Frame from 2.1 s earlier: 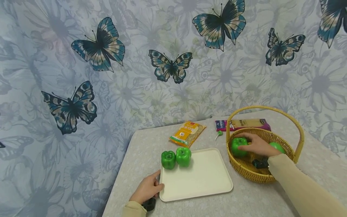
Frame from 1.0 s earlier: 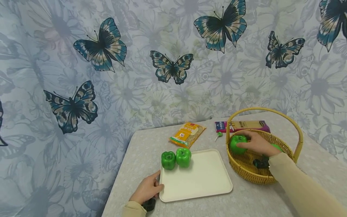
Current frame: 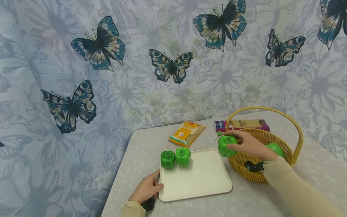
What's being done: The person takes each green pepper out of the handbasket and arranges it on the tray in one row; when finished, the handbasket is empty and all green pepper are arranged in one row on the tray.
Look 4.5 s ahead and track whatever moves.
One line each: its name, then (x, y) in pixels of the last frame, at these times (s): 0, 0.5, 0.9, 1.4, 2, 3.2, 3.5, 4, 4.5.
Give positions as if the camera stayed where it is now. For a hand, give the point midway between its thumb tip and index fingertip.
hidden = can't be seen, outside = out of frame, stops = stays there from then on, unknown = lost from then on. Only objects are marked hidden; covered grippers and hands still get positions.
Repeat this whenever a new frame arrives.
green bell pepper: (227, 146) (206, 153) (201, 155) stops
right hand: (220, 140) (199, 149) (193, 150) (191, 151) (190, 151) (204, 144) (223, 139) (244, 133) (247, 140)

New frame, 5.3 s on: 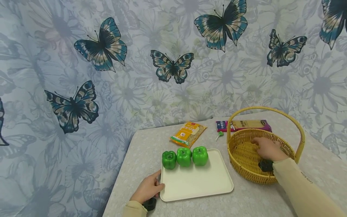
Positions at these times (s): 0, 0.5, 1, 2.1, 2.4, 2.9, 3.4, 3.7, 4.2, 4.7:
green bell pepper: hidden hidden (259, 152) (251, 147) (251, 147) (251, 147) (251, 147) (250, 144) (249, 141) (232, 144)
right hand: (249, 145) (246, 142) (244, 141) (241, 139) (241, 139) (241, 140) (242, 139) (242, 137) (241, 134) (224, 137)

